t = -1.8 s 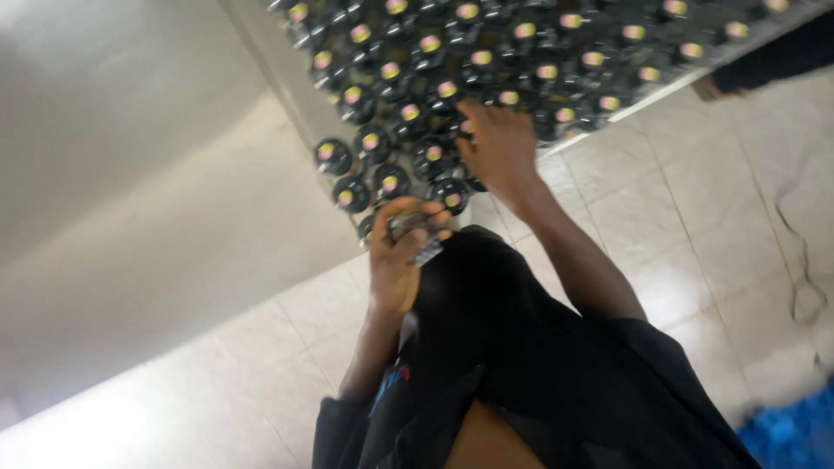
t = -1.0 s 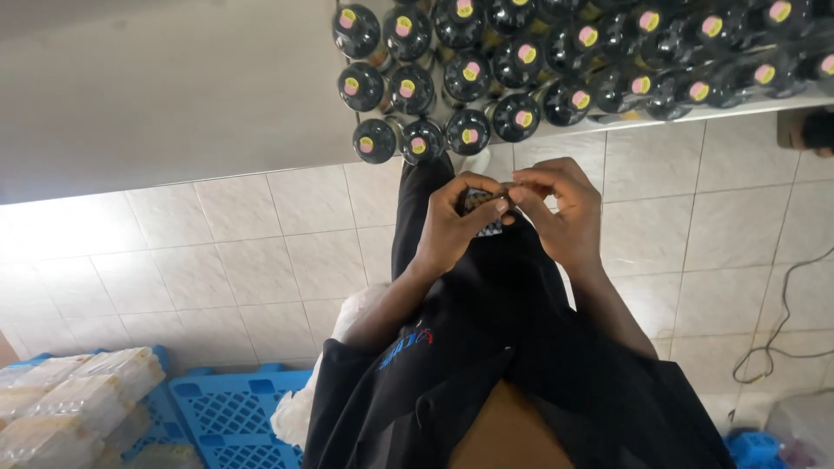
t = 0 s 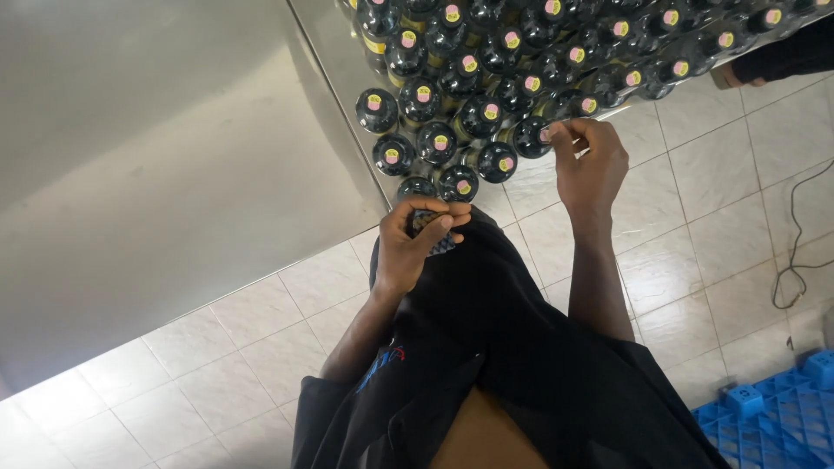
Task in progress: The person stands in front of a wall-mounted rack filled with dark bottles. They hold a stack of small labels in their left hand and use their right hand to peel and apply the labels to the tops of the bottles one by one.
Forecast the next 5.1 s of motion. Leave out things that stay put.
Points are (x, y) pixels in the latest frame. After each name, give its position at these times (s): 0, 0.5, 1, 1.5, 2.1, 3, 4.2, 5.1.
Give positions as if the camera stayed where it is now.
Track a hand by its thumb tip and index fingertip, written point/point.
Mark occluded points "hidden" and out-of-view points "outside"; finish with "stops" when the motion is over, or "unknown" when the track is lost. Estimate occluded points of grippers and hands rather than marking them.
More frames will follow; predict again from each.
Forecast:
stack of patterned plastic seal labels: (433, 231) (419, 229) (496, 214) (496, 206) (576, 152) (565, 157) (508, 130) (595, 70)
clear plastic seal label: hidden hidden hidden hidden (716, 21) outside outside hidden
left hand: (449, 216)/(449, 206) (433, 213)/(432, 205) (507, 216)/(502, 188) (518, 200)/(501, 183) (596, 139)/(573, 127) (574, 137)/(561, 140) (519, 116)/(507, 112) (612, 50)/(590, 48)
right hand: (552, 124)/(563, 127) (523, 140)/(550, 119) (517, 203)/(526, 183) (533, 183)/(526, 176) (743, 8)/(727, 23) outside outside (632, 13)/(621, 18)

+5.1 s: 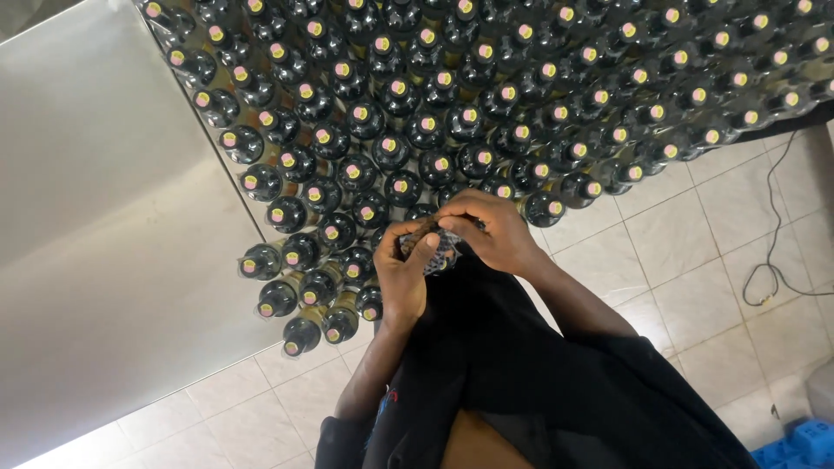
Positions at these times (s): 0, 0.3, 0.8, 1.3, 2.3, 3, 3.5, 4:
stack of patterned plastic seal labels: (429, 249) (418, 246) (394, 256) (392, 256) (405, 223) (400, 224) (378, 232) (382, 233)
clear plastic seal label: hidden (458, 177) outside (477, 2) hidden hidden hidden hidden
left hand: (440, 235)/(427, 228) (425, 230)/(412, 227) (397, 240)/(385, 237) (395, 244)/(387, 242) (411, 209)/(402, 205) (398, 209)/(388, 209) (376, 215)/(367, 216) (381, 217)/(375, 218)
right hand: (442, 216)/(436, 216) (469, 166)/(466, 167) outside outside/(511, 2) (421, 169)/(421, 152) (451, 4)/(447, 16) unknown

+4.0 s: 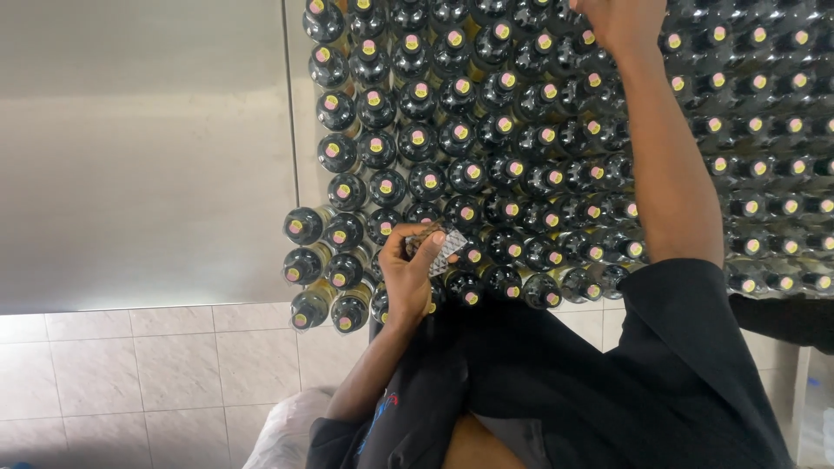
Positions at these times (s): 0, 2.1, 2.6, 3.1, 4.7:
stack of patterned plastic seal labels: (435, 249) (435, 211) (433, 205) (438, 203) (424, 189)
left hand: (442, 234)/(434, 232) (439, 194)/(432, 201) (435, 195)/(428, 200) (447, 185)/(437, 190) (431, 177)/(422, 186)

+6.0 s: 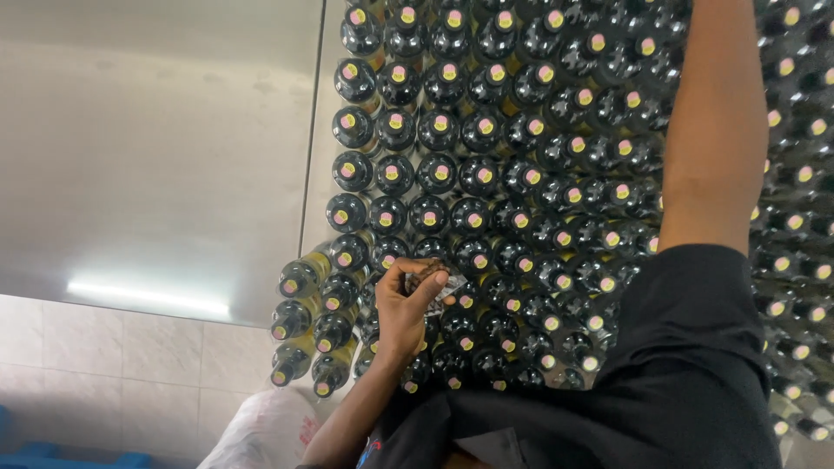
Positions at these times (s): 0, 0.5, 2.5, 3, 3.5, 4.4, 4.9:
stack of patterned plastic seal labels: (434, 284) (428, 284) (405, 299) (405, 298) (424, 291) (447, 349) (418, 351)
left hand: (443, 271)/(432, 274) (449, 273)/(437, 275) (413, 287)/(404, 291) (415, 286)/(407, 289) (435, 286)/(428, 287) (459, 337)/(446, 335) (427, 344)/(417, 347)

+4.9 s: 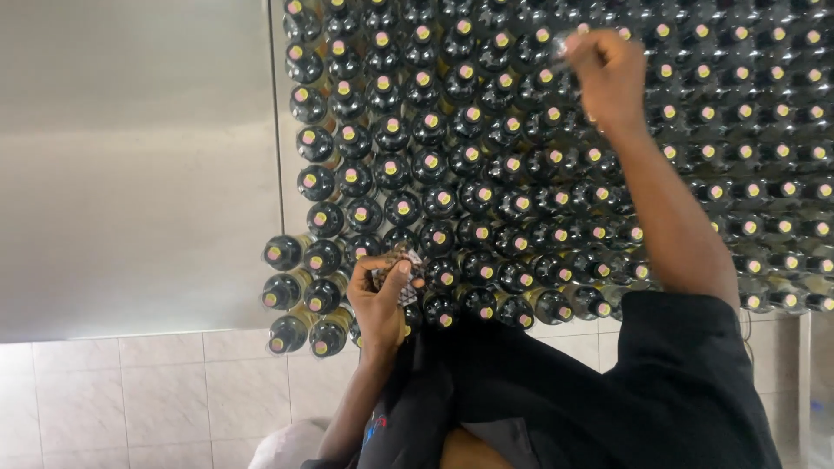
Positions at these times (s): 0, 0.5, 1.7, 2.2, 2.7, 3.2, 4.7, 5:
stack of patterned plastic seal labels: (397, 272) (370, 295) (359, 296) (386, 297) (433, 295) (401, 308) stops
clear plastic seal label: (562, 50) (525, 6) outside hidden hidden hidden hidden hidden
left hand: (404, 265)/(396, 269) (376, 281)/(366, 289) (366, 285)/(356, 290) (397, 283)/(389, 286) (445, 289)/(434, 286) (419, 294)/(410, 292) (422, 284)/(412, 283) (416, 286)/(409, 287)
right hand: (571, 39)/(564, 48) outside/(553, 18) outside (487, 21)/outside (453, 289)/(454, 286) (523, 162)/(523, 167) (425, 282)/(427, 271) (514, 135)/(510, 143)

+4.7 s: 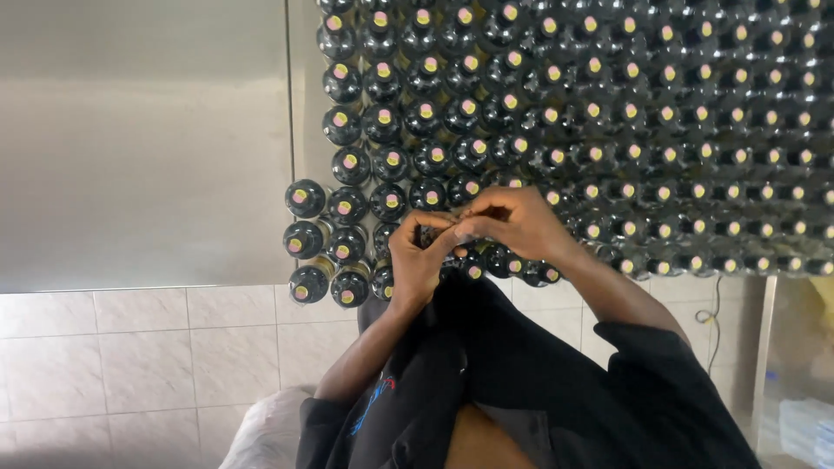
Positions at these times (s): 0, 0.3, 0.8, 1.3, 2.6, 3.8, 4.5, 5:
stack of patterned plastic seal labels: (440, 241) (437, 244) (413, 242) (421, 241) (426, 242) (479, 239) (424, 239) (420, 240)
clear plastic seal label: hidden (545, 80) (561, 25) (558, 18) (551, 32) hidden hidden hidden
clear plastic seal label: hidden hidden hidden hidden hidden (523, 229) (571, 153) (577, 157)
left hand: (462, 225)/(450, 224) (455, 227)/(447, 227) (419, 250)/(411, 215) (434, 249)/(419, 213) (439, 249)/(423, 215) (497, 245)/(477, 228) (441, 238)/(427, 225) (424, 237)/(412, 222)
right hand: (465, 223)/(465, 214) (561, 77)/(555, 86) (570, 8)/(598, 46) (545, 21)/(562, 29) (539, 45)/(560, 15) (532, 216)/(531, 215) (581, 141)/(598, 177) (594, 150)/(586, 177)

